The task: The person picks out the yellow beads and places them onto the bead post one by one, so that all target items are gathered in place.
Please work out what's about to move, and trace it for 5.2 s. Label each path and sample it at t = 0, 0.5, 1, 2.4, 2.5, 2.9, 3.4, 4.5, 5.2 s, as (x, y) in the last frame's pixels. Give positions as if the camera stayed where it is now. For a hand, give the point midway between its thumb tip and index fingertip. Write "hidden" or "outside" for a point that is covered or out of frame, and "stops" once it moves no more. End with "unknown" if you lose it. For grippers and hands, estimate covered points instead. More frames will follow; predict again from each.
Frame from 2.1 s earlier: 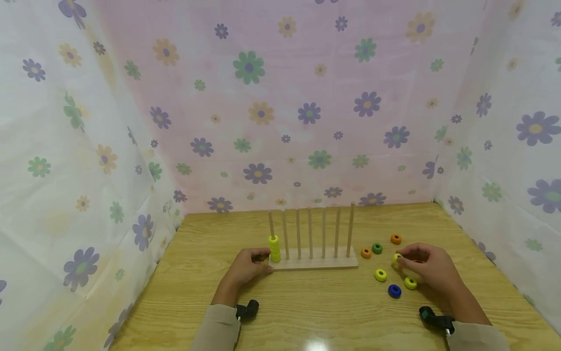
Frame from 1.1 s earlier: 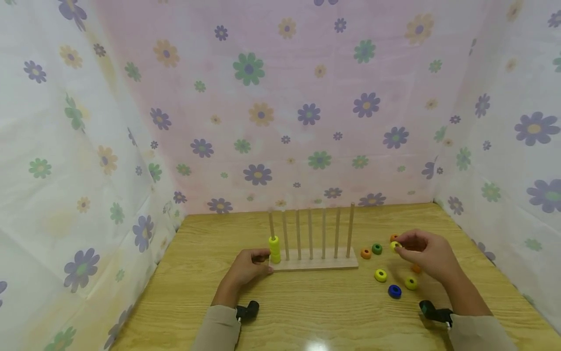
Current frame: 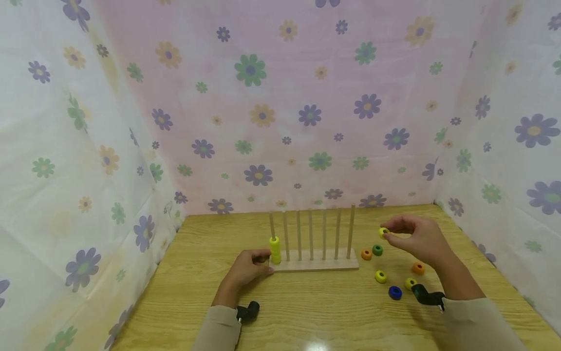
yellow bead: (384, 232) (376, 228) (370, 223) (345, 213) (343, 213) (335, 210) (325, 209) (291, 209) (278, 209)
right hand: (390, 234) (382, 228) (378, 224) (352, 216) (350, 215) (342, 212) (330, 212) (295, 212) (281, 211)

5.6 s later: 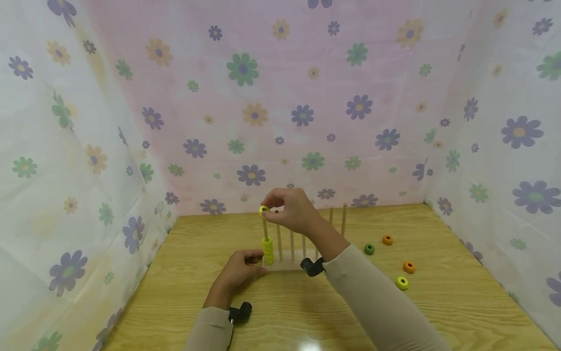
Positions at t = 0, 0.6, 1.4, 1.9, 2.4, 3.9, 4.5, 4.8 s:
yellow bead: (264, 210) (262, 213) (263, 216) (267, 236) stops
right hand: (267, 212) (266, 214) (266, 218) (266, 218) (266, 214) (326, 229) (351, 243) (360, 250)

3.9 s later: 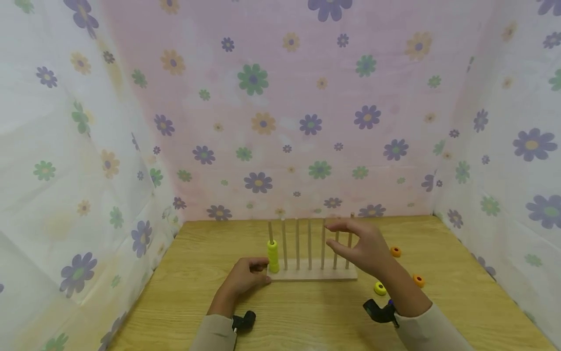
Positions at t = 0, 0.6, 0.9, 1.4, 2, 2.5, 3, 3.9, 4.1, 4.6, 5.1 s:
right hand: (332, 238) (358, 253) (367, 261) (382, 272) (385, 280) (383, 286) (383, 288) (382, 288) (382, 287) stops

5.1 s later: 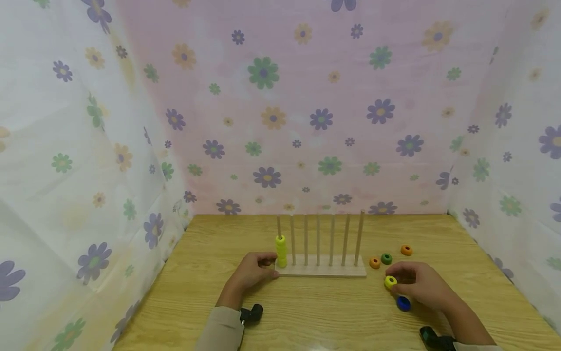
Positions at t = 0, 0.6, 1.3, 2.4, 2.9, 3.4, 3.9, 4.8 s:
yellow bead: (391, 283) (389, 276) (388, 267) (379, 252) (376, 248) (371, 242) (364, 237) (351, 228)
right hand: (393, 282) (392, 274) (392, 266) (383, 252) (380, 248) (376, 242) (369, 238) (355, 229)

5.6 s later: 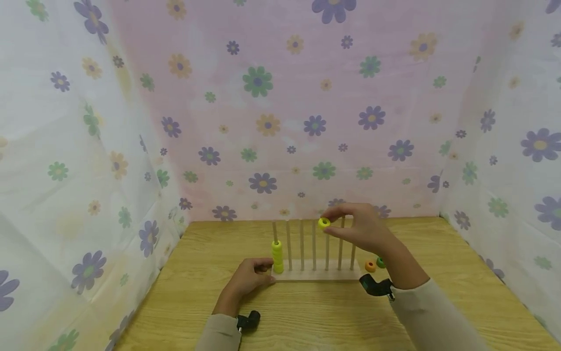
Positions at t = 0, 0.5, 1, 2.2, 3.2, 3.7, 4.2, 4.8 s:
yellow bead: (324, 224) (305, 220) (291, 218) (275, 217) (273, 220) (273, 222) (273, 222) (276, 239)
right hand: (328, 226) (309, 221) (294, 221) (279, 220) stops

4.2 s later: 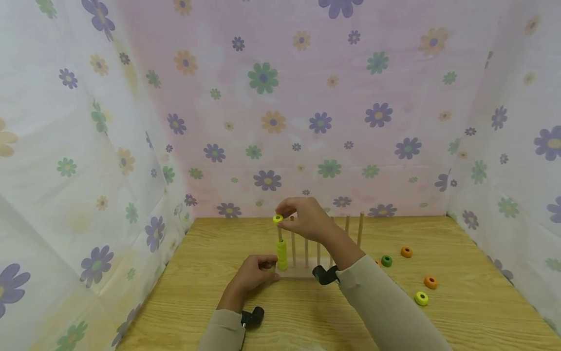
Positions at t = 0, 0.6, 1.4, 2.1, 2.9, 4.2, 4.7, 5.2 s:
yellow bead: (278, 219) (280, 236) stops
right hand: (281, 221) (282, 220) (284, 220) (296, 221) (319, 235) (371, 254) (392, 268) (413, 283)

